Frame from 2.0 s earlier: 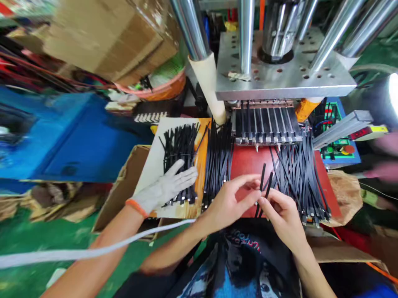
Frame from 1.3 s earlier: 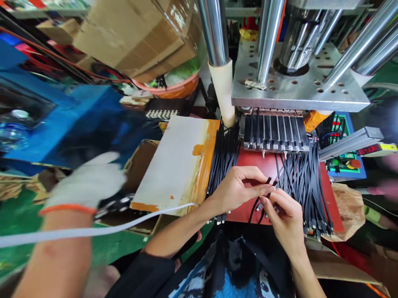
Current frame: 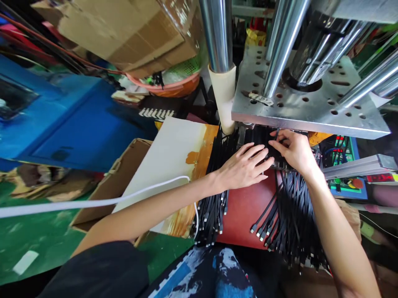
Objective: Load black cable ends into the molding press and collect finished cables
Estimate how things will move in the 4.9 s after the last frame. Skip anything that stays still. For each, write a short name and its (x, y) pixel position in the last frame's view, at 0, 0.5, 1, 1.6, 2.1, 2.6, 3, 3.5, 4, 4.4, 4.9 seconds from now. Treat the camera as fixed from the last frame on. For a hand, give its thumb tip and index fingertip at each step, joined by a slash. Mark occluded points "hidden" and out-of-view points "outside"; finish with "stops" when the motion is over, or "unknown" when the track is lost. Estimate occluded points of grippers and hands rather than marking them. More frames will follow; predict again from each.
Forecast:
pair of flat black cables: hidden hidden hidden hidden (261, 215) (274, 223) (275, 220) (270, 226) (277, 175) (287, 150) (284, 149)
left hand: (265, 174)/(273, 160) (275, 153)/(274, 137) (263, 143)/(262, 138) (226, 189)/(223, 192) (266, 226)/(261, 236) (278, 236)/(271, 249) (279, 223)/(280, 212) (294, 238)/(277, 225) (284, 151)/(274, 156) (279, 163)/(287, 154) (281, 176)/(286, 161)
right hand: (269, 140)/(270, 135) (281, 139)/(273, 130) (286, 154)/(284, 144) (290, 213)/(294, 222) (294, 219)/(295, 227) (265, 257)/(266, 255) (266, 229)/(271, 247) (268, 230)/(274, 248) (273, 219)/(284, 234) (285, 133)/(287, 141) (283, 129)/(291, 137)

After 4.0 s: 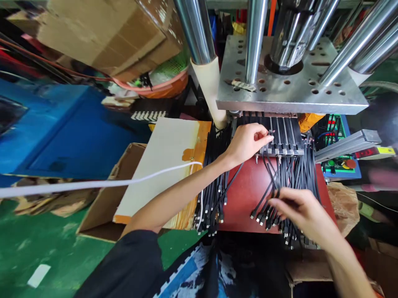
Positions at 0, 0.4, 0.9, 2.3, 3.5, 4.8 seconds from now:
pair of flat black cables: (270, 161) (278, 137) (276, 137) (272, 133) (272, 133) hidden
pair of flat black cables: hidden hidden hidden (279, 191) (279, 207) (281, 169)
left hand: (274, 137)/(265, 144) (270, 150)/(277, 141) (274, 163)/(278, 148) (231, 183)/(230, 190) (261, 220)/(255, 229) (284, 137)/(277, 143)
right hand: (268, 201)/(279, 214) (273, 120)/(277, 129) (273, 117)/(281, 125) (283, 203)/(287, 208) (270, 208)/(265, 210) unknown

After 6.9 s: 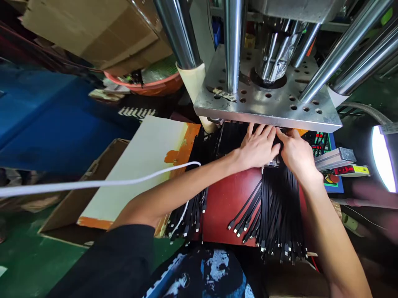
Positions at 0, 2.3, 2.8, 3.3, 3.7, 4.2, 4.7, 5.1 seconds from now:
right hand: (285, 146)/(278, 132) (276, 224)/(274, 231) (293, 238)/(282, 245) (318, 282)/(304, 264) (314, 221)/(309, 215) (302, 205)/(295, 203) (280, 195)/(288, 202) (287, 199)/(296, 201)

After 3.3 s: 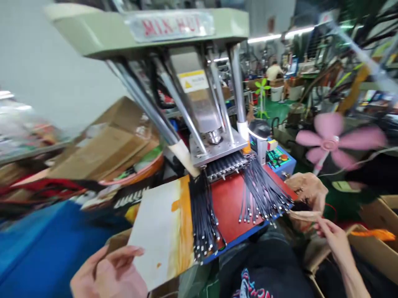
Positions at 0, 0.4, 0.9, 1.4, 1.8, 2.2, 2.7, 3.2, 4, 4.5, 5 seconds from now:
large pile of black cables: (262, 190) (262, 190) (262, 190) (260, 190) (258, 191) (255, 185) (257, 185) (257, 186) (260, 186) (258, 185) (262, 186)
left hand: (115, 256)/(109, 243) (191, 198)/(190, 198) (191, 200)/(192, 200) (187, 197)/(188, 197) (187, 198)/(188, 199) stops
right hand: (315, 217)/(312, 221) (284, 181)/(284, 182) (272, 177)/(273, 182) (261, 183)/(270, 185) (262, 180)/(271, 179) (244, 199)/(260, 198) (240, 200)/(251, 199) (238, 198)/(248, 201) (259, 196)/(264, 200) (258, 187)/(266, 196) (251, 190)/(253, 193)

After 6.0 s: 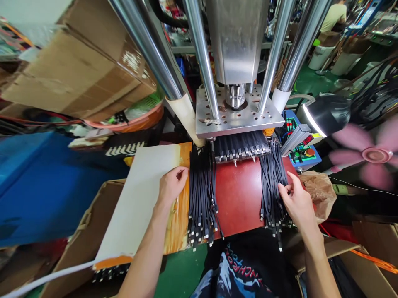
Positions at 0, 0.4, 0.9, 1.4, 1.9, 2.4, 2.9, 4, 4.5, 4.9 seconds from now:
bunch of molded black cables: (241, 147) (241, 147) (232, 141) (260, 221) (263, 217) (233, 235) (158, 196) stops
pair of flat black cables: hidden hidden hidden hidden hidden hidden hidden (245, 225) (258, 236) (239, 207)
left hand: (187, 171)/(188, 171) (186, 171)/(189, 171) (189, 173)/(194, 172) (222, 217)/(268, 215) (274, 251)/(275, 265) (227, 288)/(245, 285) (151, 219)/(149, 206) (253, 244)/(259, 247) (259, 252)/(266, 265) (246, 187)/(250, 189)
right hand: (281, 185)/(285, 176) (258, 164)/(257, 150) (239, 125)/(237, 126) (280, 198)/(279, 197) (367, 192)/(368, 185) (252, 219)/(243, 216) (154, 182)/(169, 177) (273, 256)/(277, 265) (259, 225)/(251, 222) (246, 212)/(239, 214)

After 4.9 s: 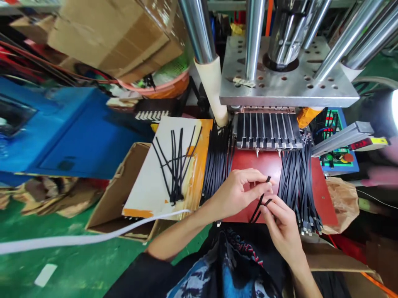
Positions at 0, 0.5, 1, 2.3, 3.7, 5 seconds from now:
pair of flat black cables: (260, 204) (257, 196) (246, 144) (247, 129) stops
left hand: (273, 185)/(276, 188) (269, 180)/(268, 188) (241, 119)/(243, 119) (249, 128)/(249, 114) (223, 172)/(222, 180) (269, 186)/(269, 190)
right hand: (263, 208)/(254, 207) (256, 190)/(256, 197) (248, 148)/(259, 156) (258, 120)/(251, 111) (289, 203)/(290, 208) (260, 200)/(261, 206)

